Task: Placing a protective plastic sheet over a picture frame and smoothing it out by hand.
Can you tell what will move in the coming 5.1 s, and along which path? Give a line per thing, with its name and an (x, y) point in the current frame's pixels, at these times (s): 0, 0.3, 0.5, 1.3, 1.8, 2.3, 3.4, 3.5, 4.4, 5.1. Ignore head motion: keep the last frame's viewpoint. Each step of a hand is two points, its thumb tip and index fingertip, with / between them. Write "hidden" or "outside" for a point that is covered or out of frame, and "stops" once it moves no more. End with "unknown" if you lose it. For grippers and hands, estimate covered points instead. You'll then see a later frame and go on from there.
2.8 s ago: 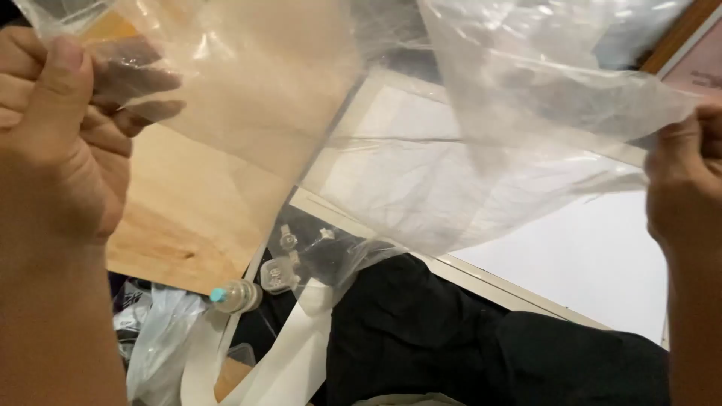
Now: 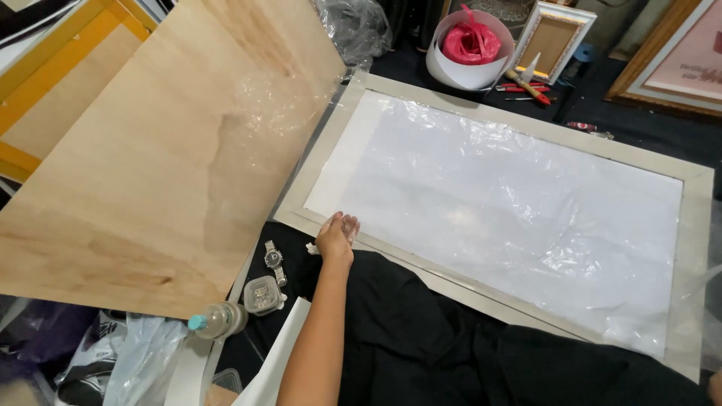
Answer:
clear plastic sheet: (474, 203) (477, 204) (477, 224) (475, 308) (215, 318) hidden hidden hidden hidden hidden
clear plastic sheet: (352, 28) (352, 28) (352, 28) (352, 28) (352, 28) (352, 28) (352, 28) (352, 28) outside outside
large plywood board: (180, 175) (180, 175) (180, 175) (180, 175) (180, 175) (180, 175) (180, 175) (180, 175) (180, 175) (209, 168)
left hand: (335, 214)/(338, 214) (335, 216)/(338, 214) (332, 225)/(335, 226) (333, 232)/(337, 225) outside unknown

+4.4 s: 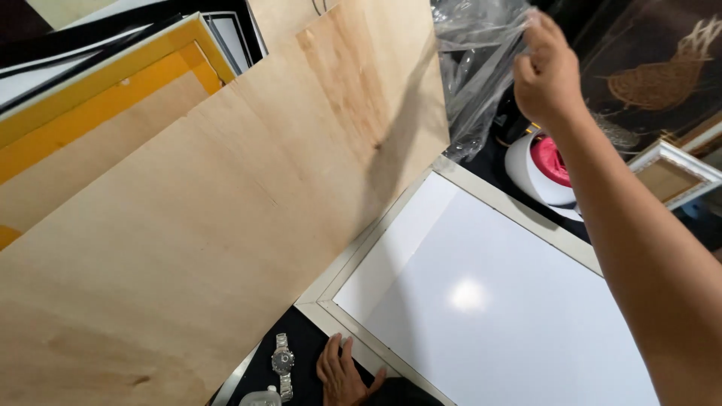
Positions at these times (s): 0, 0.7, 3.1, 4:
clear plastic sheet: (474, 68) (501, 85) hidden outside
large plywood board: (226, 220) (259, 213) (68, 347) (68, 347)
left hand: (385, 366)/(348, 340) (255, 154)/(202, 108) (505, 347)/(440, 257) outside
right hand: (528, 61)/(522, 21) (558, 117)/(569, 78) unknown

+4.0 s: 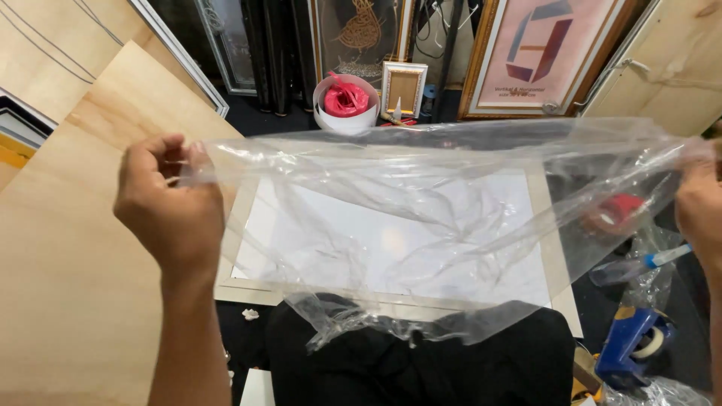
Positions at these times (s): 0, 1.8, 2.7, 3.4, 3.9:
clear plastic sheet: (429, 214) (348, 391) (332, 374) (328, 364) (325, 370)
left hand: (193, 148)/(177, 142) outside outside outside outside

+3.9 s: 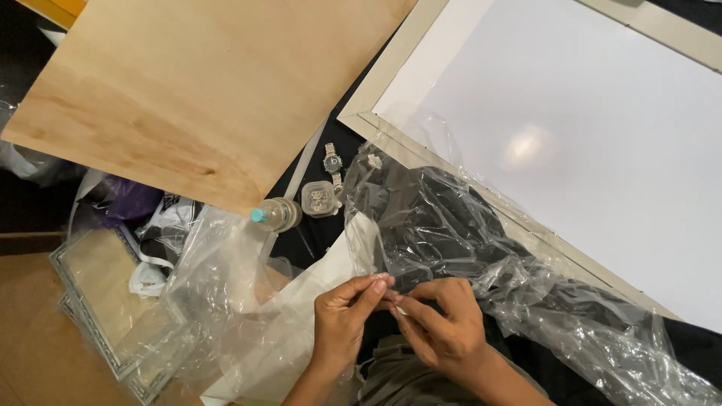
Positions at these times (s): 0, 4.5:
clear plastic sheet: (496, 271) outside
left hand: (381, 287)/(387, 280) (416, 12)/(422, 12)
right hand: (397, 311)/(397, 303) outside

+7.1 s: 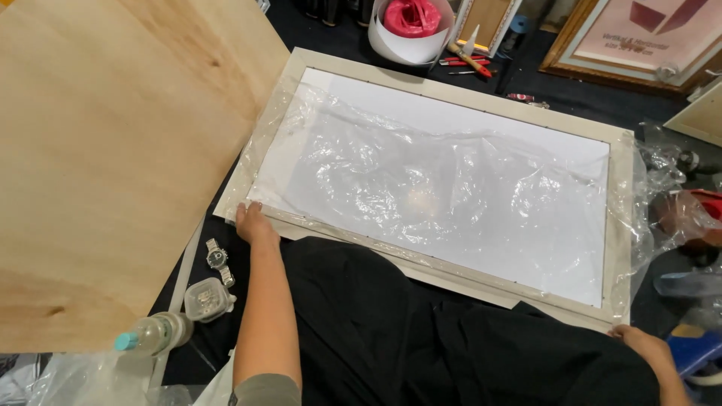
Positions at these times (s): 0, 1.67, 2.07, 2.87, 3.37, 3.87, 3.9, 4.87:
clear plastic sheet: (446, 197) (451, 175) (443, 177) (440, 189) (446, 190) (438, 186) (434, 189) (433, 190)
left hand: (256, 206)/(243, 202) (256, 162)/(237, 143) (241, 196)/(226, 180) (259, 203)/(258, 192) (254, 197)/(256, 195) (251, 205)/(252, 205) (249, 207)/(251, 207) (258, 226)/(249, 217)
right hand: (612, 336)/(614, 336) (669, 262)/(661, 265) (643, 290)/(637, 291) (634, 331)/(639, 332) (635, 339)/(642, 340) (625, 335)/(642, 369) (623, 335)/(643, 375) (533, 280)/(547, 281)

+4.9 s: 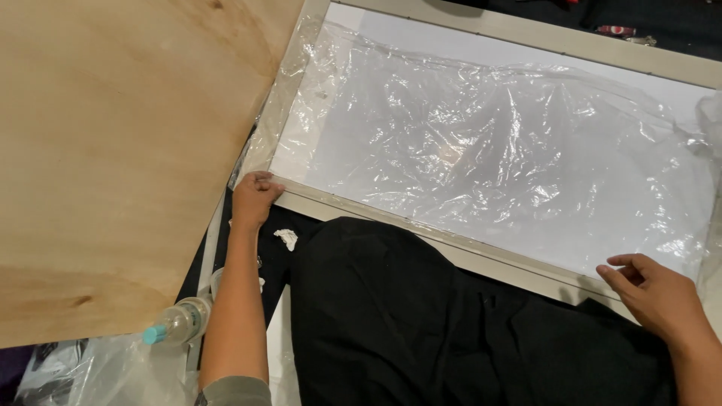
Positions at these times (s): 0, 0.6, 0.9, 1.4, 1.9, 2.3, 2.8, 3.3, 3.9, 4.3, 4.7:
clear plastic sheet: (485, 152) (494, 157) (495, 161) (502, 148) (456, 146) (439, 140) (425, 134) (428, 138) stops
left hand: (282, 189)/(272, 179) (334, 189)/(305, 196) (494, 277)/(506, 247) (489, 198)/(479, 166) (455, 157)/(438, 128) (456, 162)/(440, 126) stops
right hand: (602, 272)/(618, 271) (621, 291)/(609, 277) (597, 291)/(596, 279) (595, 208)/(597, 202) (522, 86)/(523, 61) (503, 51)/(500, 54) (463, 39)/(461, 47) (475, 56)/(477, 57) (489, 48)/(482, 45) (498, 55)/(498, 58) (501, 48)/(497, 50)

